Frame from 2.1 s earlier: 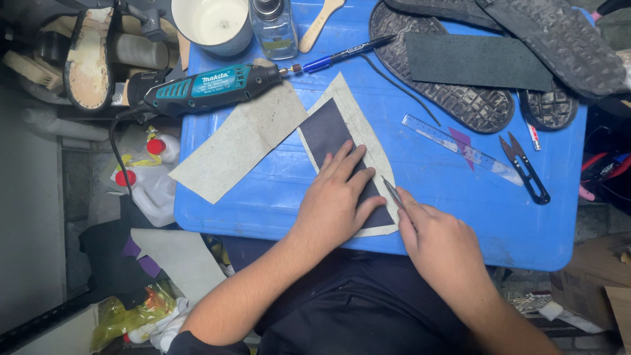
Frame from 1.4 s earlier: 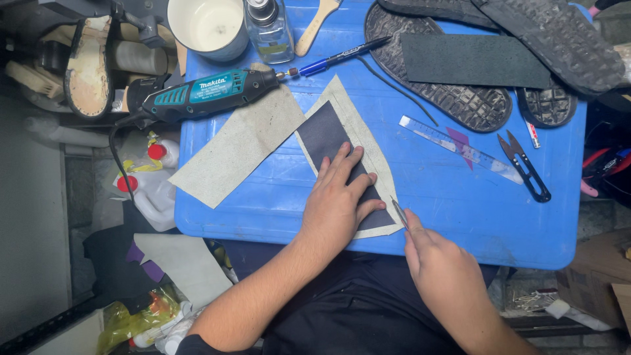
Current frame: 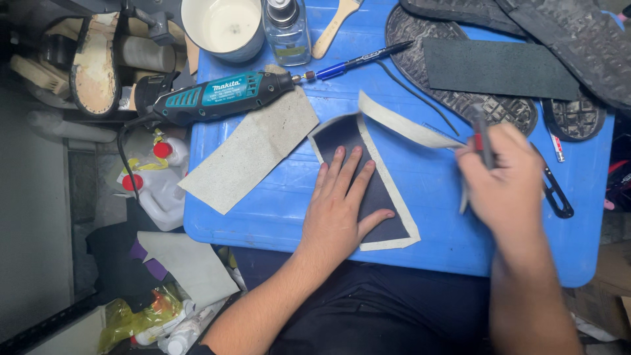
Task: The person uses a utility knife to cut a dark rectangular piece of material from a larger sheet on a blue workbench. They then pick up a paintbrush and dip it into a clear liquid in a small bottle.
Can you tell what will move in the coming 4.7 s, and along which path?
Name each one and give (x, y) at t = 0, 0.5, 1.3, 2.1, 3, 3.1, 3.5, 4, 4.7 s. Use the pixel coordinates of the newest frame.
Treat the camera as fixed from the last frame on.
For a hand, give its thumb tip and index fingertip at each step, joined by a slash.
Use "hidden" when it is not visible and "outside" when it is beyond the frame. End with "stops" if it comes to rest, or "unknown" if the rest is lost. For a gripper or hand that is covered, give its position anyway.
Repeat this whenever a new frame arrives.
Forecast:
red and grey utility knife: (484, 145) (614, 193) (483, 149) (528, 94) (573, 106) (580, 109) (582, 105) (584, 107) (573, 111)
dark navy leather piece: (363, 177) (362, 177) (401, 171) (428, 126) (455, 100) (456, 100) (448, 104) (446, 108) (443, 108)
cream leather sheet: (383, 173) (382, 173) (401, 164) (426, 122) (455, 94) (456, 94) (448, 99) (446, 103) (443, 103)
long cream and purple offcut strip: (412, 128) (529, 196) hidden hidden hidden hidden hidden hidden hidden
left hand: (392, 217)/(369, 162) (382, 209)/(370, 161) (420, 154)/(391, 126) (369, 159)/(375, 139) (375, 97)/(388, 104) (374, 96)/(386, 107) (376, 96)/(385, 111) (375, 97)/(382, 110) (367, 92)/(379, 95)
right hand: (460, 151)/(470, 156) (574, 207)/(579, 204) (438, 170)/(449, 143) (497, 93)/(502, 90) (538, 91)/(545, 94) (541, 91)/(546, 92) (553, 90)/(549, 96) (551, 91)/(551, 83) (547, 92)/(546, 94)

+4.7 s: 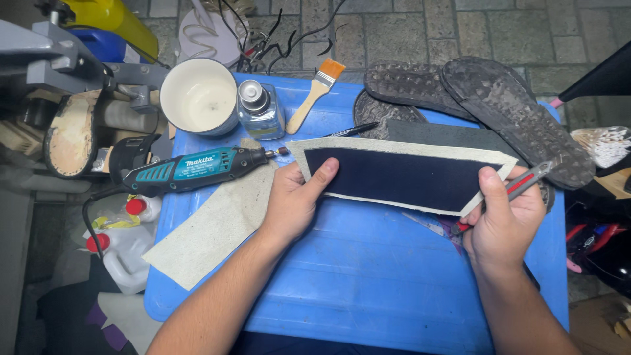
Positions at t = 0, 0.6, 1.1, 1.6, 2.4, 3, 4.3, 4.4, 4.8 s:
red and grey utility knife: (513, 189) (517, 190) (511, 186) (507, 185) (493, 195) (431, 242) (463, 213) (461, 215) (457, 217)
dark navy leather piece: (401, 179) (400, 182) (396, 181) (399, 183) (386, 189) (374, 241) (403, 206) (403, 206) (399, 210)
cream leather sheet: (401, 176) (400, 178) (396, 177) (399, 179) (386, 185) (376, 241) (403, 208) (403, 208) (399, 212)
left hand: (332, 164)/(344, 164) (331, 165)/(342, 164) (332, 166)/(338, 161) (330, 164)/(332, 155) (336, 180)/(294, 127) (367, 202)/(352, 141) (363, 227)/(378, 160) (363, 228)/(381, 165) (357, 230)/(386, 191)
right hand: (490, 171)/(489, 173) (488, 175)/(491, 180) (488, 175)/(490, 167) (486, 167)/(485, 163) (474, 180)/(472, 175) (388, 262)/(379, 242) (457, 181)/(445, 195) (454, 182)/(441, 197) (447, 184)/(430, 198)

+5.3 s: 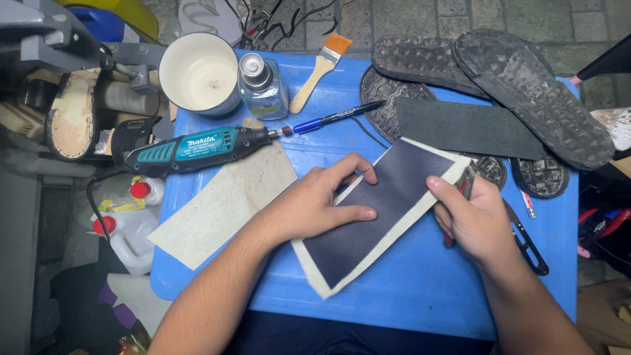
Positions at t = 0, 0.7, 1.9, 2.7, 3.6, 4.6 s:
red and grey utility knife: (463, 191) (463, 159) (478, 215) stops
dark navy leather piece: (377, 207) (374, 196) (357, 221) (389, 243) (381, 253) (360, 229)
cream leather sheet: (380, 211) (378, 206) (348, 252) (300, 286) (319, 288) (341, 285)
left hand: (373, 220)/(369, 184) (376, 233)/(387, 187) (294, 251)/(274, 228) (283, 240)/(260, 212) (330, 266)/(296, 241) (324, 239)/(318, 218)
right hand: (436, 179)/(437, 188) (469, 169)/(464, 148) (392, 245)/(379, 205) (408, 235)/(415, 234) (410, 234)/(419, 231) (390, 216)/(390, 201)

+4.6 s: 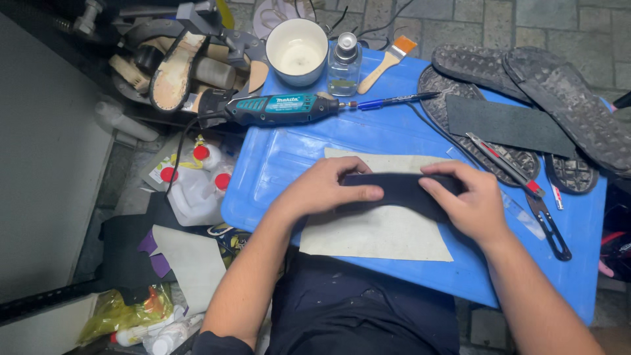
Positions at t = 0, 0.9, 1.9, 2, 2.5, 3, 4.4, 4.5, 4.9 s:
dark navy leather piece: (399, 190) (391, 184) (397, 177) (393, 181) (388, 180) (385, 183) (385, 182) (382, 181) (387, 186)
stained cream leather sheet: (389, 165) (389, 165) (389, 165) (389, 165) (389, 165) (389, 165) (389, 165) (389, 165) (383, 181)
left hand: (371, 191)/(365, 180) (344, 180)/(341, 157) (404, 198)/(393, 146) (422, 174)/(421, 139) (345, 166)/(333, 150) (345, 195)/(337, 184) (331, 173)/(317, 161) (335, 171)/(327, 160) (405, 248)/(379, 179)
right hand: (425, 184)/(427, 171) (436, 181)/(442, 165) (432, 169)/(440, 155) (421, 168)/(430, 149) (441, 191)/(445, 165) (438, 174)/(456, 155) (442, 173)/(450, 161) (432, 185)/(436, 168) (408, 221)/(404, 176)

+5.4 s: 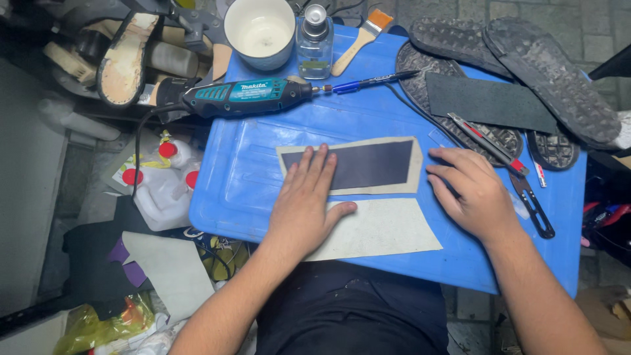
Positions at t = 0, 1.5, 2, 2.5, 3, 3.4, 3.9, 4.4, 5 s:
red and grey utility knife: (488, 144) (485, 140) (390, 139) (382, 143) (380, 142) (384, 150) (397, 182) (428, 136) (404, 137)
dark navy leather piece: (350, 167) (323, 169) (319, 169) (318, 172) (320, 173) (320, 171) (321, 170) (348, 166) (339, 200)
stained cream leather sheet: (353, 169) (327, 170) (313, 172) (302, 179) (307, 179) (312, 177) (317, 176) (333, 190) (341, 208)
left hand: (356, 209)/(330, 154) (365, 168)/(373, 135) (362, 168)/(370, 133) (364, 169)/(371, 133) (363, 168)/(369, 132) (363, 168)/(369, 132) (362, 167)/(369, 131) (368, 175)/(368, 111) (375, 153)/(374, 142)
right hand: (431, 180)/(432, 169) (490, 155)/(496, 137) (391, 150)/(396, 128) (388, 158)/(389, 135) (385, 157)/(387, 134) (389, 169)/(391, 145) (402, 205)/(405, 180) (412, 149)/(415, 139) (385, 153)/(388, 147)

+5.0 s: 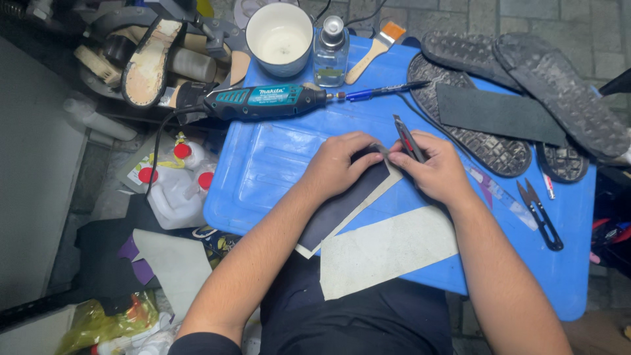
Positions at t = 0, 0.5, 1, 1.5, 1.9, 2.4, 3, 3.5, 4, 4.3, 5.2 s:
red and grey utility knife: (409, 143) (419, 138) (480, 122) (422, 149) (425, 146) (435, 150) (441, 162) (455, 175) stops
dark navy leather piece: (345, 202) (349, 202) (351, 201) (349, 181) (349, 167) (284, 140) (276, 148) stops
stained cream leather sheet: (351, 205) (354, 202) (352, 202) (347, 184) (352, 168) (366, 173) (371, 179) (367, 183) (364, 160) (380, 170) (372, 212)
small thin cream offcut strip: hidden (401, 168) (443, 147) (424, 133) stops
left hand: (381, 158)/(380, 147) (389, 163)/(381, 153) (383, 154)/(372, 147) (390, 159)/(378, 113) (364, 194)/(350, 144) (297, 164)/(289, 124) (359, 206)/(365, 184) (356, 200)/(348, 188) (365, 181)/(326, 142) (369, 180)/(345, 144) (368, 200)/(396, 151)
right hand: (390, 158)/(393, 152) (394, 148)/(392, 150) (450, 112)/(447, 115) (395, 156)/(396, 151) (411, 147)/(409, 151) (426, 157)/(442, 140) (438, 168)/(448, 149) (382, 187)/(381, 152) (400, 171)/(397, 165) (400, 199)/(391, 184) (387, 186)/(391, 178)

